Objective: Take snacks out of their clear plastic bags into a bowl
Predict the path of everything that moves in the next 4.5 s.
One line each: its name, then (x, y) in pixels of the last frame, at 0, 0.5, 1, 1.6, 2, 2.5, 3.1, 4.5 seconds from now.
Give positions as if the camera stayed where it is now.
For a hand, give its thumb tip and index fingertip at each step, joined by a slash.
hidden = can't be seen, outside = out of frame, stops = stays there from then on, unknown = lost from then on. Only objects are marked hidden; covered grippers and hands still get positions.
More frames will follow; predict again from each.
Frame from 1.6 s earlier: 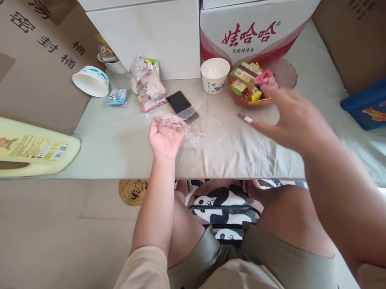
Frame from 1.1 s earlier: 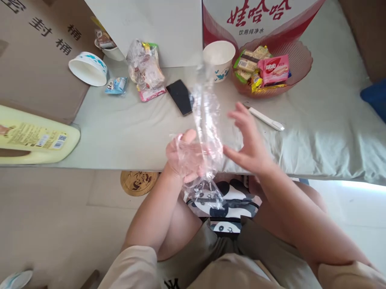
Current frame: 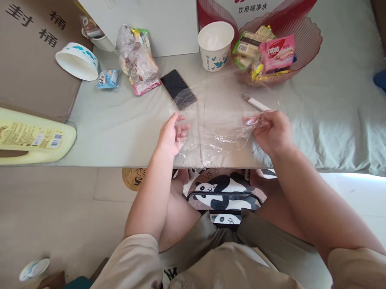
clear plastic bag: (217, 120) (227, 135) (223, 136) (230, 135) (255, 165) (227, 129) (223, 139) (230, 119)
left hand: (179, 107)/(184, 119) (193, 124)/(185, 110) (187, 128)/(184, 120) (182, 110)/(176, 120) (213, 126)/(208, 128) (225, 128)/(224, 126) (212, 117)/(208, 126) (219, 122)/(212, 118)
right hand: (259, 107)/(262, 126) (269, 108)/(257, 120) (259, 119)/(262, 109) (296, 107)/(266, 110) (229, 142)/(224, 135) (237, 123)/(241, 120) (245, 123)/(243, 122) (240, 122)/(246, 124)

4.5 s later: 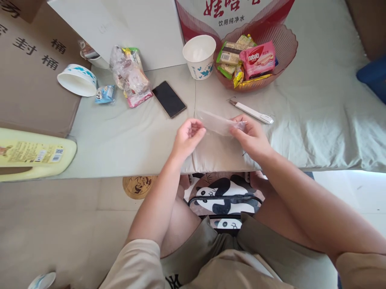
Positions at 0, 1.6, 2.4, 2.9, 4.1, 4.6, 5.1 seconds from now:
clear plastic bag: (218, 124) hidden (197, 50) stops
clear plastic bag: (135, 80) (135, 80) (143, 91) (208, 126) (214, 132) (211, 132) (209, 121)
wrapped pastry with red packet: hidden hidden (132, 94) (202, 127) (215, 129) (212, 130) (209, 119)
left hand: (206, 129)/(200, 125) (181, 122)/(185, 133) (189, 132)/(195, 133) (205, 131)/(201, 116) (212, 134)/(210, 130) (216, 137)/(207, 126) (207, 129)/(198, 119)

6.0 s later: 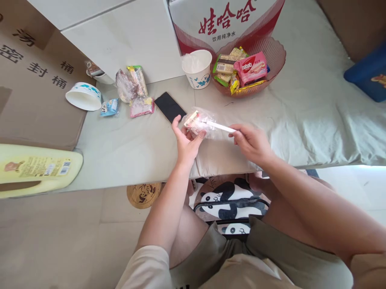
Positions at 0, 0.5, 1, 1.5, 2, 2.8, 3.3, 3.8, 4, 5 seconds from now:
clear plastic bag: (199, 123) (195, 124) (196, 132) (206, 134) (214, 150) (206, 150) (183, 146) (193, 142) (196, 143) (208, 147)
wrapped pastry with red packet: (196, 122) (195, 124) (209, 135) (215, 137) (221, 137) (239, 125) (232, 133) (271, 86) (245, 59) (232, 72)
white utility knife: (222, 128) (242, 118) (260, 105) stops
left hand: (206, 130)/(182, 116) (188, 124)/(181, 129) (182, 123)/(185, 123) (190, 126)/(182, 127) (206, 146)/(195, 130) (169, 126)/(160, 126) (142, 128)/(130, 131) (155, 124)/(144, 127) (156, 125)/(145, 127) (187, 136)/(171, 117)
right hand: (234, 131)/(227, 131) (243, 126)/(239, 115) (227, 141)/(217, 136) (224, 156)/(213, 150) (220, 153)/(219, 127) (249, 113)/(228, 120) (230, 128)/(230, 126) (287, 74)/(284, 79) (297, 65)/(276, 72) (226, 140)/(224, 129)

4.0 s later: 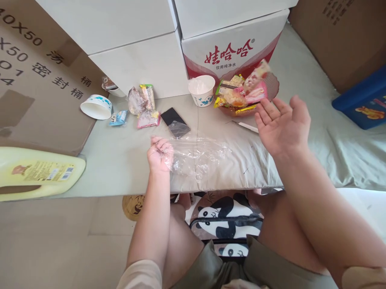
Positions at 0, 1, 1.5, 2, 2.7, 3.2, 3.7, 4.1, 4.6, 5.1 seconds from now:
clear plastic bag: (198, 157) (209, 162) (212, 177) (222, 156) (215, 156) (215, 154) (213, 157) (213, 161) (214, 159) (213, 153)
wrapped pastry with red packet: (244, 87) (233, 97) stops
left hand: (162, 138)/(152, 140) (189, 150)/(176, 132) (181, 144)/(173, 132) (187, 149)/(165, 128) (180, 144)/(183, 140) (187, 146)/(179, 135) (191, 159)/(195, 150) (188, 151)/(187, 153) (183, 145)/(175, 144) (175, 139)/(170, 141)
right hand: (288, 96)/(271, 100) (226, 156)/(224, 145) (221, 159)/(215, 146) (236, 139)/(244, 129) (237, 141)/(242, 127) (239, 142)/(243, 126) (226, 162)/(224, 147) (237, 153)/(236, 154) (238, 146)/(242, 139) (245, 141)/(249, 139)

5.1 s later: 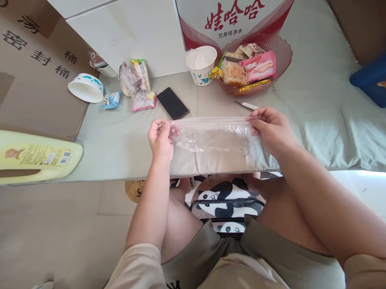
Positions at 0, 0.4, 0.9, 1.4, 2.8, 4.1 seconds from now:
clear plastic bag: (212, 135) (214, 134) (217, 133) (220, 135) (220, 132) (226, 130)
left hand: (171, 119)/(167, 123) (172, 127)/(176, 121) (179, 127)/(176, 122) (176, 124)/(177, 120) (175, 139)/(179, 134) (216, 124)/(218, 123)
right hand: (247, 121)/(252, 119) (251, 120)/(255, 115) (250, 121)/(255, 117) (249, 119)/(255, 116) (256, 121)/(258, 115) (225, 131)/(236, 132)

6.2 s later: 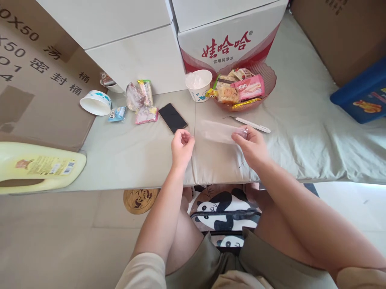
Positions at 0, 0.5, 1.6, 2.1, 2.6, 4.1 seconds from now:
clear plastic bag: (222, 132) (223, 146) (197, 86) stops
clear bag of pink-wrapped snacks: (146, 116) (146, 116) (146, 116) (148, 118) (222, 116) hidden
left hand: (196, 139)/(191, 136) (219, 143)/(223, 145) (195, 146)/(198, 151) (213, 163)/(207, 166) (213, 152)/(211, 157) unknown
right hand: (230, 136)/(235, 136) (221, 147)/(229, 138) (164, 72)/(177, 81) (153, 128)/(150, 114) (208, 135)/(218, 115) (254, 128)/(254, 119)

